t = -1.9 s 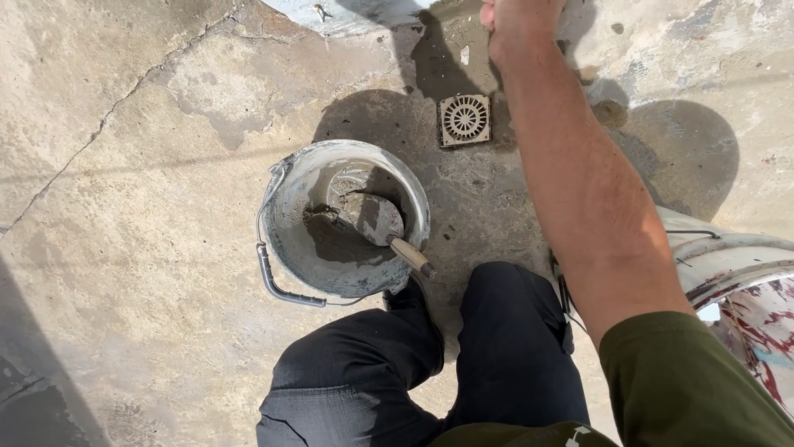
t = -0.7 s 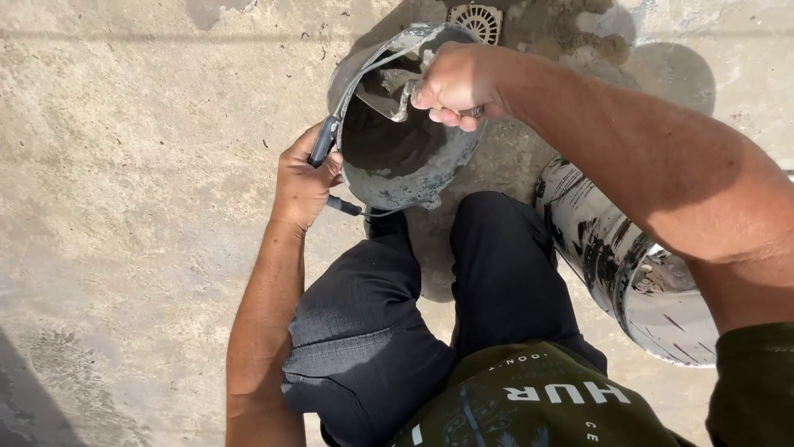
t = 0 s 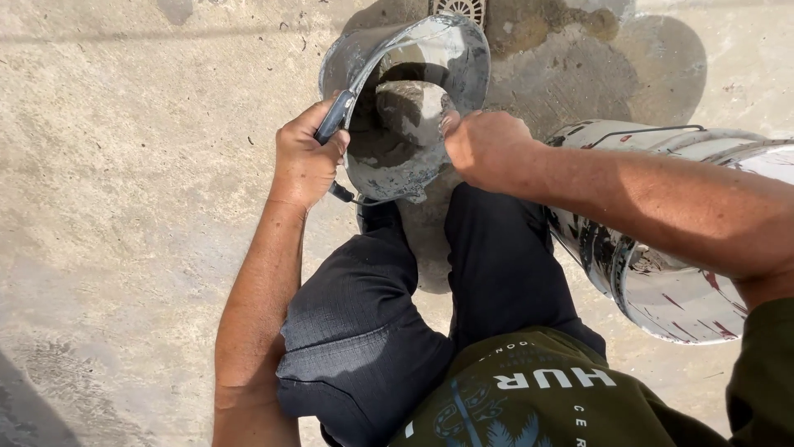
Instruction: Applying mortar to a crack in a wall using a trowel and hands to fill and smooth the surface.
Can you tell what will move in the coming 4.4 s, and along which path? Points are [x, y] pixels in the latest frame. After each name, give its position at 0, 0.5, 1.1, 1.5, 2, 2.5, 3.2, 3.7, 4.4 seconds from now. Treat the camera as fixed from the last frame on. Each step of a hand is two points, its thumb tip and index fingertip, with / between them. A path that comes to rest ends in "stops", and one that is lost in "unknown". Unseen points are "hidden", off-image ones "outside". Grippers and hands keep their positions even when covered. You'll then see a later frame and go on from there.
grey mortar bucket: [407, 109] [399, 98] [412, 88] [411, 89] [413, 100] [406, 93] [407, 96] [403, 95] [329, 68]
wooden-handled trowel: [416, 112] [408, 123] [398, 115] [415, 96] [429, 122] [438, 102] [418, 125] [409, 134] [338, 100]
left hand: [347, 139]/[349, 108] [326, 117]/[331, 95] [344, 111]/[352, 88] [358, 112]/[366, 89] [357, 115]/[364, 92] [354, 112]/[353, 106] [356, 113]/[353, 117] [352, 118]/[348, 123] [261, 144]/[260, 152]
right hand: [463, 147]/[459, 126] [444, 144]/[448, 131] [446, 148]/[440, 130] [461, 134]/[461, 116] [469, 137]/[472, 120] [501, 110]/[502, 102] [473, 119]/[482, 107] [455, 136]/[469, 133] [380, 131]/[393, 146]

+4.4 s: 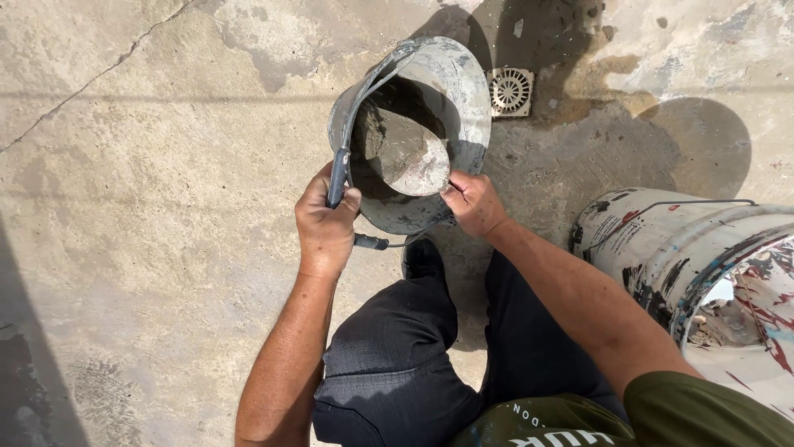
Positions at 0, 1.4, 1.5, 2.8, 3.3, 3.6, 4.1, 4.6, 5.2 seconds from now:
grey mortar bucket: [411, 134] [312, 163] stops
wooden-handled trowel: [411, 159] [499, 14] [499, 9] outside outside outside outside outside outside
left hand: [352, 193]/[351, 199] [253, 202]/[268, 217] [253, 203]/[268, 219] [257, 201]/[273, 208] [257, 201]/[271, 208] [258, 200]/[273, 204] [260, 199]/[273, 200] [258, 199]/[272, 202] [256, 203]/[271, 207]
right hand: [445, 187]/[455, 200] [473, 64]/[470, 72] [469, 60]/[467, 68] outside outside/[431, 2] [448, 66]/[458, 61] [458, 30]/[458, 27] outside/[459, 3] outside

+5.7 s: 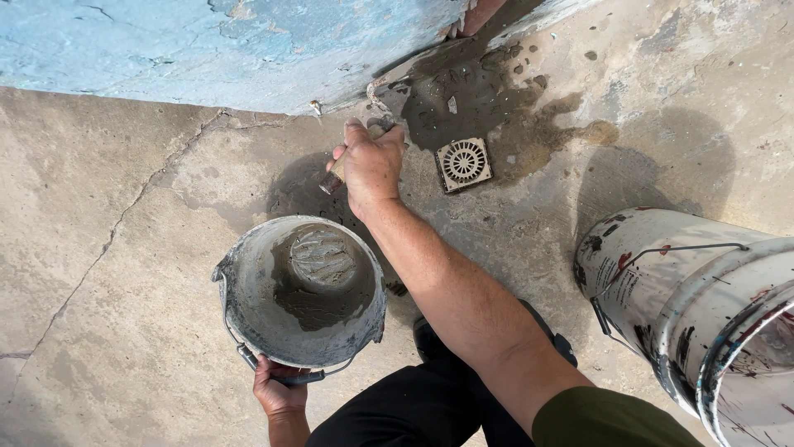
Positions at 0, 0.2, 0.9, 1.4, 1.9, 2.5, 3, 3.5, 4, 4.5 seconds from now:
grey mortar bucket: [303, 292] [302, 291] [302, 290] [305, 287] [322, 269] [357, 278] [347, 294] [341, 273] [313, 272] [309, 280]
wooden-handled trowel: [397, 72] [384, 81] [424, 116] [364, 90] [373, 223] [375, 233] [371, 279] [350, 283] [426, 165] [453, 103]
left hand: [261, 357]/[279, 358] [261, 355]/[277, 354] [265, 356]/[278, 362] [267, 356]/[278, 364] [282, 348]/[271, 343] [311, 320]/[300, 308] [322, 333]/[307, 320] [303, 336]/[291, 324] [278, 348]/[270, 343] [284, 348]/[280, 354]
right hand: [351, 120]/[371, 128] [338, 128]/[357, 136] [388, 183]/[402, 182] [318, 146]/[339, 156] [422, 299]/[428, 262] [422, 234]/[429, 226] [426, 263]/[429, 252] [398, 289]/[394, 285] [442, 240]/[438, 239] [440, 170]/[444, 167]

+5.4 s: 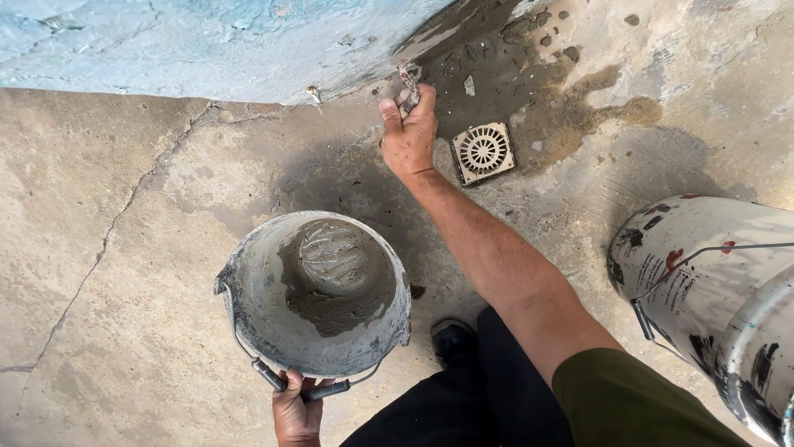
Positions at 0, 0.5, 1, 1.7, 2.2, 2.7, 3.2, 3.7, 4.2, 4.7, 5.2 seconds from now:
grey mortar bucket: [316, 294] [315, 293] [315, 292] [316, 294] [316, 294] [328, 291] [372, 277] [370, 312] [363, 309] [363, 298] [340, 304]
wooden-handled trowel: [426, 45] [414, 70] [420, 64] [404, 98] [396, 59] [431, 169] [425, 252] [418, 252] [400, 282] [385, 305] [358, 267]
left hand: [292, 368]/[289, 375] [292, 369]/[290, 378] [293, 368]/[290, 376] [293, 368]/[290, 377] [293, 368]/[291, 377] [297, 372]/[288, 377] [312, 334]/[300, 322] [334, 344]/[325, 325] [320, 342]/[308, 329] [313, 344]/[304, 343] [286, 344]/[277, 346]
right hand: [388, 101]/[405, 91] [387, 136]/[402, 125] [383, 136]/[393, 125] [377, 164]/[388, 155] [363, 125]/[378, 114] [458, 229]/[474, 221] [490, 265]/[494, 248] [472, 230]/[478, 231] [464, 274]/[466, 269] [433, 315]/[439, 317] [426, 286]/[408, 265]

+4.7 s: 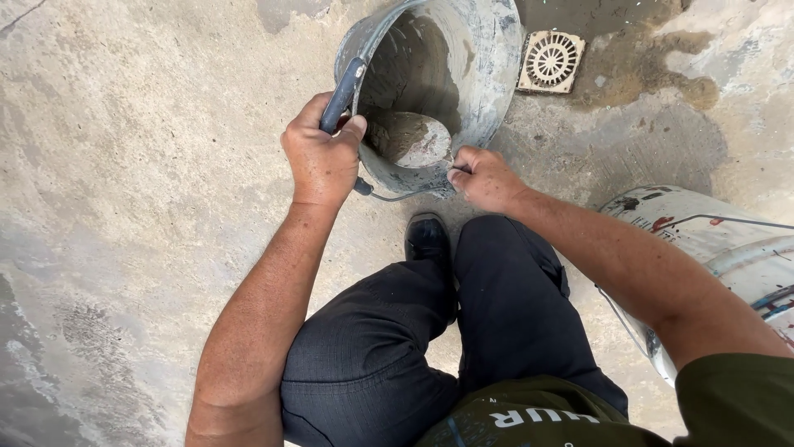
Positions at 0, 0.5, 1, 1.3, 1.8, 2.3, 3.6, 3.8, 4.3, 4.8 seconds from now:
grey mortar bucket: [429, 87] [405, 81] [400, 80] [405, 86] [414, 86] [418, 84] [417, 88] [422, 83] [427, 84] [423, 90]
wooden-handled trowel: [412, 140] [408, 84] [407, 90] [388, 91] [399, 115] [437, 118] [446, 91] [442, 72] [440, 102] [422, 94]
left hand: [354, 115]/[350, 106] [326, 103]/[319, 96] [326, 108]/[321, 100] [335, 111]/[333, 100] [345, 107]/[342, 102] [345, 104]/[342, 98] [358, 107]/[348, 112] [364, 113]/[357, 99] [363, 116]/[357, 103] [351, 115]/[348, 102]
right hand: [453, 168]/[458, 172] [466, 132]/[458, 104] [460, 133]/[444, 110] [432, 124]/[430, 136] [451, 139]/[455, 149] [473, 139]/[479, 151] [459, 144]/[450, 150] [453, 127]/[443, 134] [456, 142]/[449, 152] [447, 147]/[446, 161]

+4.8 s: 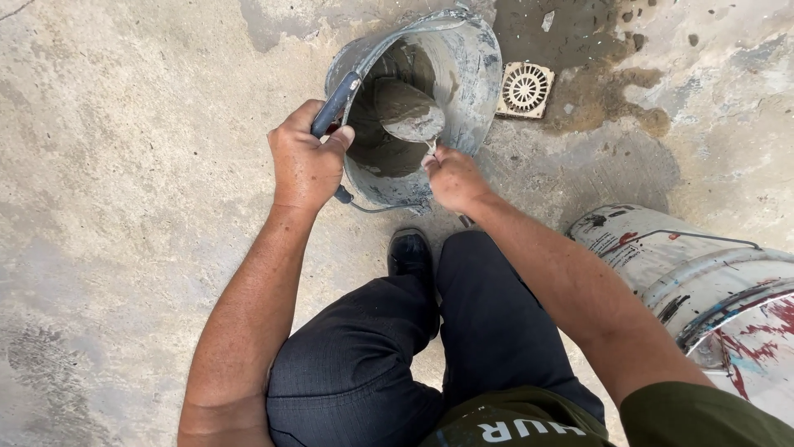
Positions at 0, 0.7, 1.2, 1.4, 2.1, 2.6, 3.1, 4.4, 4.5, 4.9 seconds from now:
grey mortar bucket: [414, 108] [411, 105] [421, 112] [422, 112] [416, 110] [419, 110] [423, 102] [437, 84] [437, 86] [433, 93]
wooden-handled trowel: [411, 113] [392, 99] [411, 135] [400, 135] [424, 121] [428, 130] [456, 96] [429, 137] [424, 140] [406, 140]
left hand: [344, 129]/[342, 116] [327, 121]/[324, 113] [350, 122]/[339, 126] [355, 123]/[349, 124] [359, 127]/[355, 120] [362, 123]/[359, 116] [380, 110]/[373, 106] [399, 103]/[378, 109] [396, 102]/[373, 111] [379, 108]/[375, 102]
right hand: [433, 163]/[432, 177] [422, 159]/[424, 159] [477, 153]/[463, 150] [466, 162]/[454, 154] [452, 166]/[457, 165] [453, 171]/[462, 169] [517, 100]/[514, 85] [469, 147]/[473, 133] [463, 155]/[467, 144] [435, 167]/[444, 162]

